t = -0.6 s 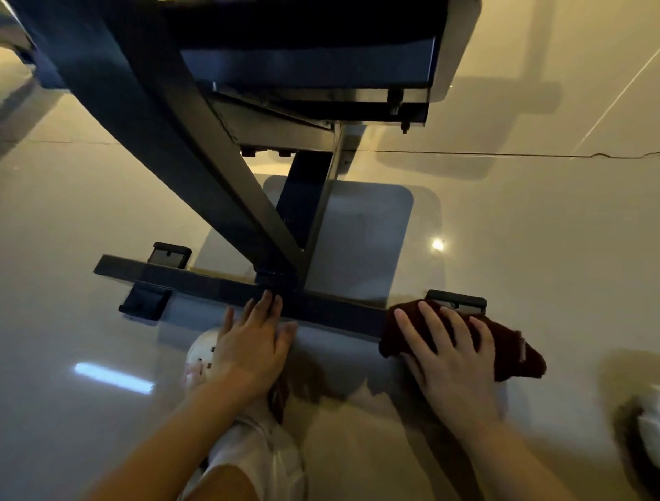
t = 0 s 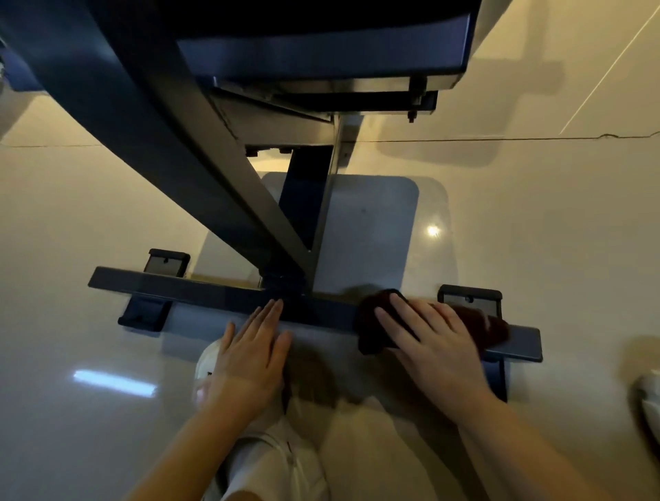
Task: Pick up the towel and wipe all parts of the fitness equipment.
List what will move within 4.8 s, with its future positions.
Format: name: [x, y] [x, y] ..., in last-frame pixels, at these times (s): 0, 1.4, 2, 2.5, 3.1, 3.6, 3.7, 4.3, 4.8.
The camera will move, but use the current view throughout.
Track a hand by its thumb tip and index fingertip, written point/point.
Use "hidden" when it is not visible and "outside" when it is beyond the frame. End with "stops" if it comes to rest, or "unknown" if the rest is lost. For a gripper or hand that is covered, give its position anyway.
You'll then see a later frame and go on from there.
dark red towel: [425, 322] [315, 229] [337, 169] [307, 162] [273, 166] [283, 310] [253, 306] [449, 335] [413, 329]
left hand: [290, 326]/[280, 296] [292, 317]/[291, 281] [257, 274]/[234, 222] [277, 254]/[229, 198] [267, 266]/[226, 207] [258, 345]/[232, 294] [250, 339]/[227, 291] [283, 368]/[274, 321] [292, 364]/[288, 315]
right hand: [387, 352]/[380, 310] [305, 223]/[322, 201] [337, 158]/[336, 146] [307, 140]/[315, 133] [280, 157]/[264, 140] [265, 344]/[243, 293] [232, 333]/[214, 280] [431, 353]/[418, 311] [410, 361]/[378, 313]

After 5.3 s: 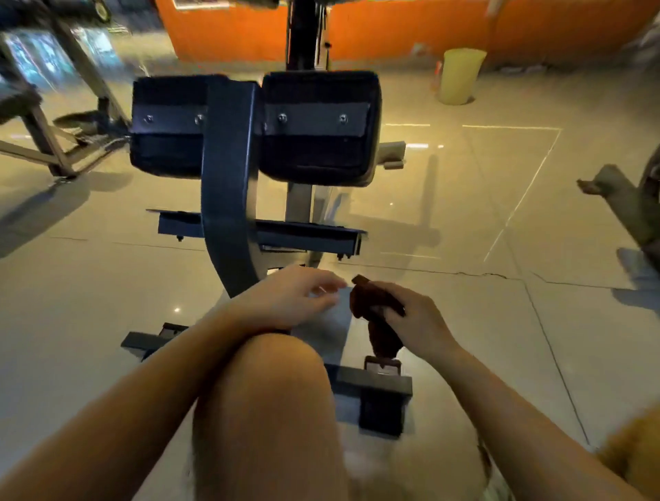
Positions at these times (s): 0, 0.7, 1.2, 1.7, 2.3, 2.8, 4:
dark red towel: [377, 314] [411, 225] [459, 95] outside outside outside outside
left hand: [341, 295]/[353, 278] [397, 208]/[404, 180] [447, 101]/[446, 84] outside outside outside outside
right hand: [379, 304]/[365, 282] [396, 202]/[396, 190] [462, 96]/[465, 74] outside outside outside outside

